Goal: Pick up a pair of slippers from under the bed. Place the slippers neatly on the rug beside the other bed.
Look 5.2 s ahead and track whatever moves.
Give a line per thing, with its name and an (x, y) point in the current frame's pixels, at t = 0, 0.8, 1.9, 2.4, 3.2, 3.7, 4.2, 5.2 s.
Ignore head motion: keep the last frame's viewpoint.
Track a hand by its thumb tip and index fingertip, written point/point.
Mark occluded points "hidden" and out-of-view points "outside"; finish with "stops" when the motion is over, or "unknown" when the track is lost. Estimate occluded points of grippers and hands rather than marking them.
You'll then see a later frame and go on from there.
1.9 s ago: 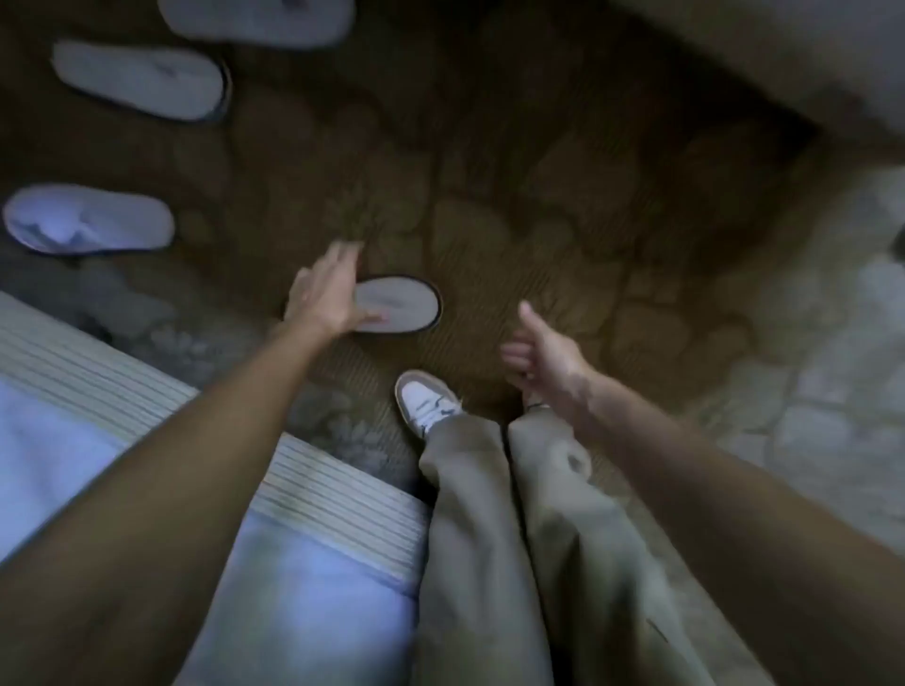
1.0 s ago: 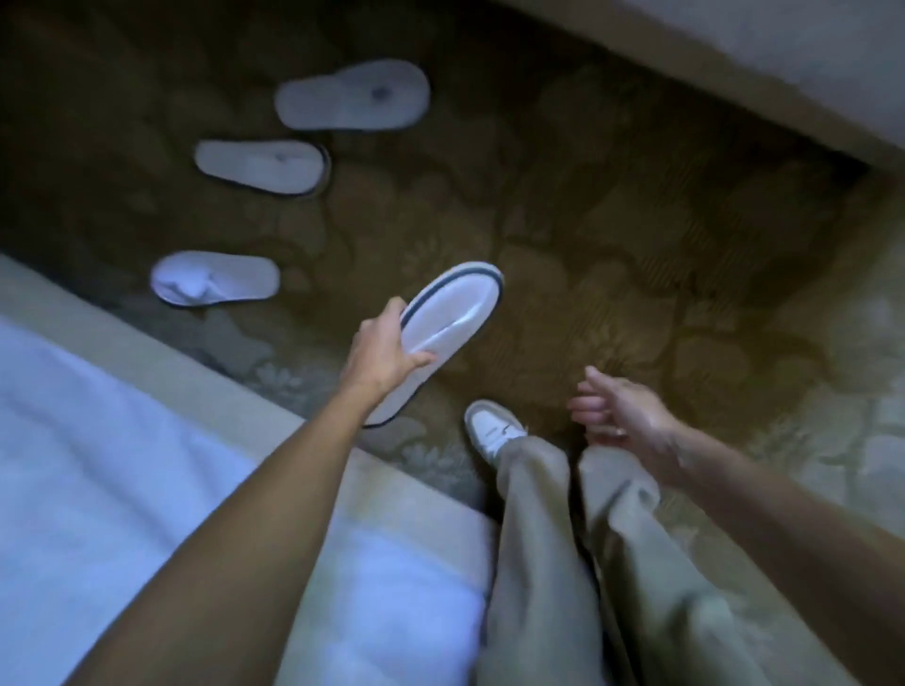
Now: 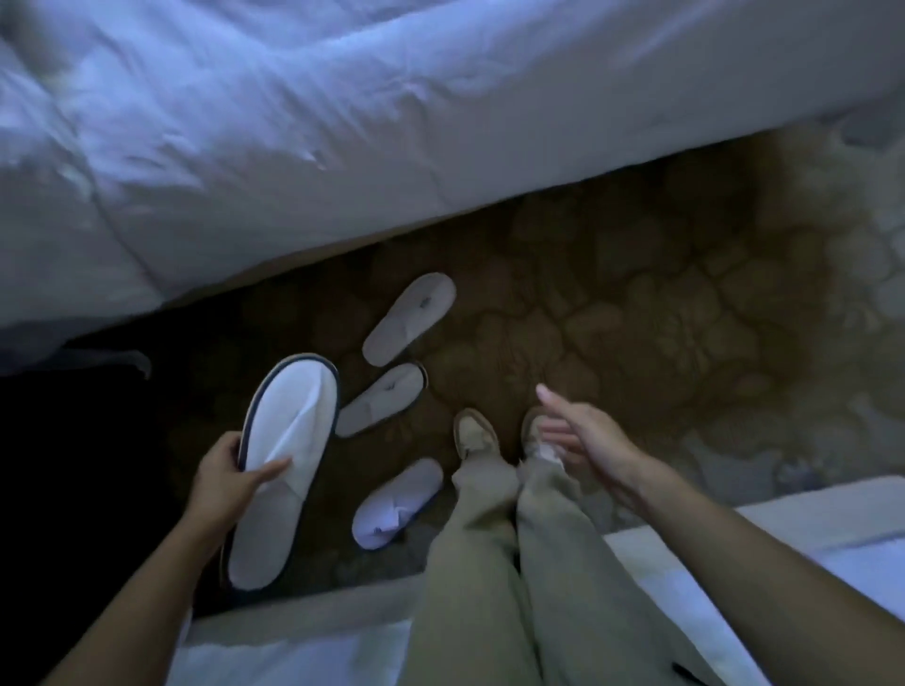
white slipper with dark trim: (280, 467) (215, 396) (299, 386) (264, 423) outside outside outside outside
white slipper with dark trim and logo: (382, 399) (382, 399) (369, 389) (386, 465) outside hidden hidden outside
left hand: (295, 464)/(267, 448) (221, 394)/(225, 370) (302, 387)/(299, 367) (283, 416)/(274, 402) outside unknown
right hand: (540, 395)/(537, 413) (362, 461)/(363, 477) (368, 383)/(387, 399) (399, 462)/(411, 478) outside unknown

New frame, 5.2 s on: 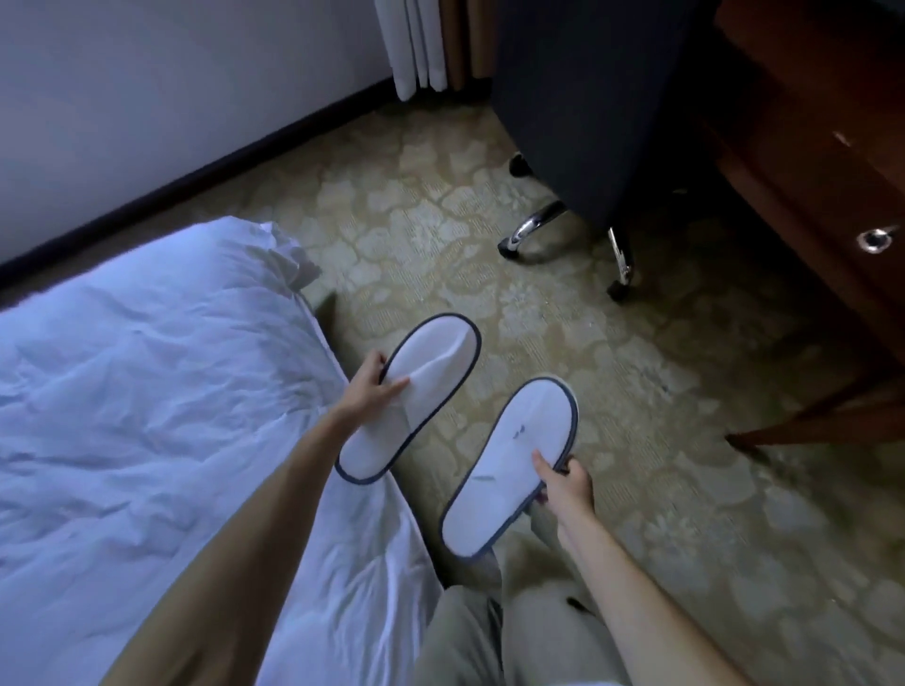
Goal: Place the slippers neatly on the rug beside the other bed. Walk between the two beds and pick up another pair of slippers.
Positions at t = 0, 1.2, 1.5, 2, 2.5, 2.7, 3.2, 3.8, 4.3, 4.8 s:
white slipper with dark trim: (410, 396) (447, 421) (449, 420) (442, 428) (442, 428) (442, 428) (442, 428) (442, 428) hidden hidden
white slipper with dark trim and logo: (509, 467) (461, 450) (461, 451) (466, 455) (466, 455) (466, 455) (466, 455) (466, 455) hidden hidden
left hand: (411, 378)/(393, 375) (442, 418)/(434, 407) (448, 426)/(436, 411) (495, 441)/(492, 444) outside outside outside outside outside outside
right hand: (531, 452)/(539, 459) (468, 448)/(478, 461) (469, 455)/(498, 477) (529, 510)/(540, 512) outside outside outside outside outside outside

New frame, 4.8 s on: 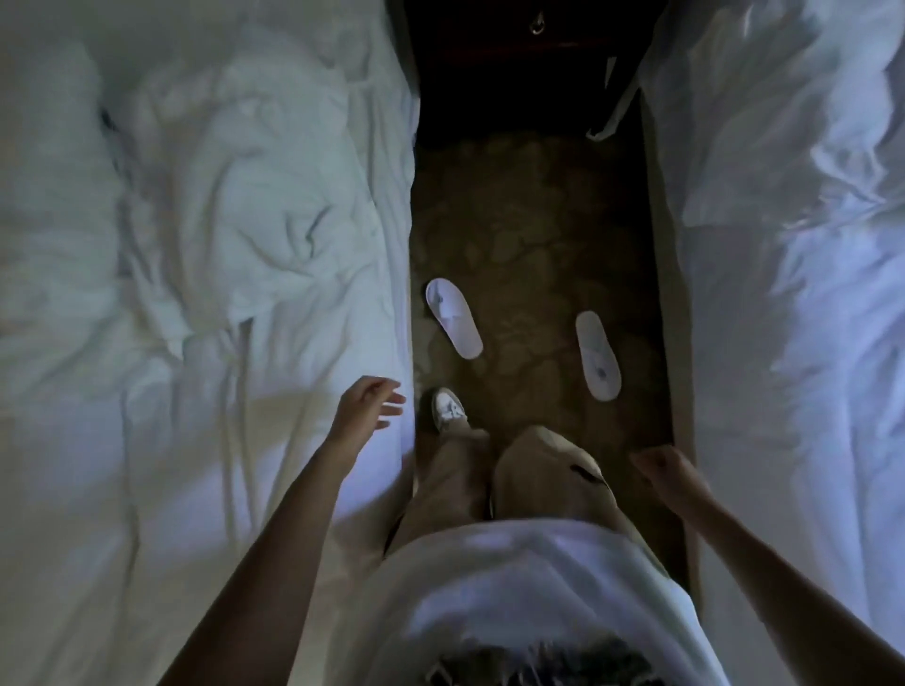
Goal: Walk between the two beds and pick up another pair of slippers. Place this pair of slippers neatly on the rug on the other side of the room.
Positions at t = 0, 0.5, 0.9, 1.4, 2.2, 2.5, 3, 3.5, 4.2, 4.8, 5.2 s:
all-white slipper with round logo: (454, 317) (454, 317) (450, 317) (493, 323) (619, 425) (607, 456) (548, 467) (531, 460) outside outside outside
all-white slipper with logo: (598, 355) (598, 355) (598, 355) (598, 355) (598, 355) (598, 355) (599, 367) (583, 360) outside outside outside
left hand: (393, 386)/(399, 390) (443, 387)/(454, 391) (454, 375)/(456, 375) (457, 355)/(460, 360) (597, 328)/(597, 327) (630, 364)/(630, 351) (591, 393)/(615, 363) (587, 377)/(606, 363) outside outside outside
right hand: (630, 457)/(638, 478) (478, 316)/(509, 324) (439, 327)/(469, 321) (493, 316)/(504, 325) (639, 422)/(631, 430) (625, 464)/(611, 463) (552, 467)/(545, 471) (536, 465)/(531, 469) outside outside outside

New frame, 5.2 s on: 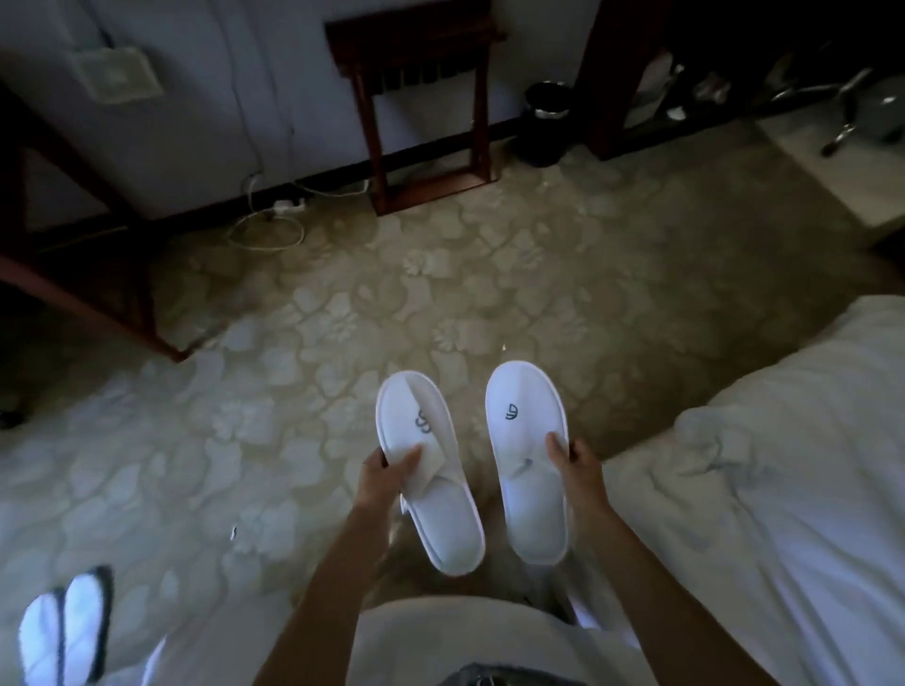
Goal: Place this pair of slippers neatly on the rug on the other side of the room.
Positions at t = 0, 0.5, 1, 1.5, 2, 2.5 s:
all-white slipper with round logo: (527, 460) (616, 346) (684, 292) (654, 322) (616, 367) (612, 366)
all-white slipper with logo: (430, 471) (531, 340) (627, 296) (620, 339) (592, 381) (592, 378)
left hand: (426, 451)/(420, 450) (536, 319)/(526, 318) (629, 277)/(617, 283) (621, 324)/(614, 329) (592, 374)/(575, 378) (594, 375)/(563, 373)
right hand: (546, 438)/(549, 450) (641, 323)/(638, 342) (703, 274)/(699, 288) (663, 311)/(664, 320) (619, 360)/(626, 362) (617, 362)/(628, 361)

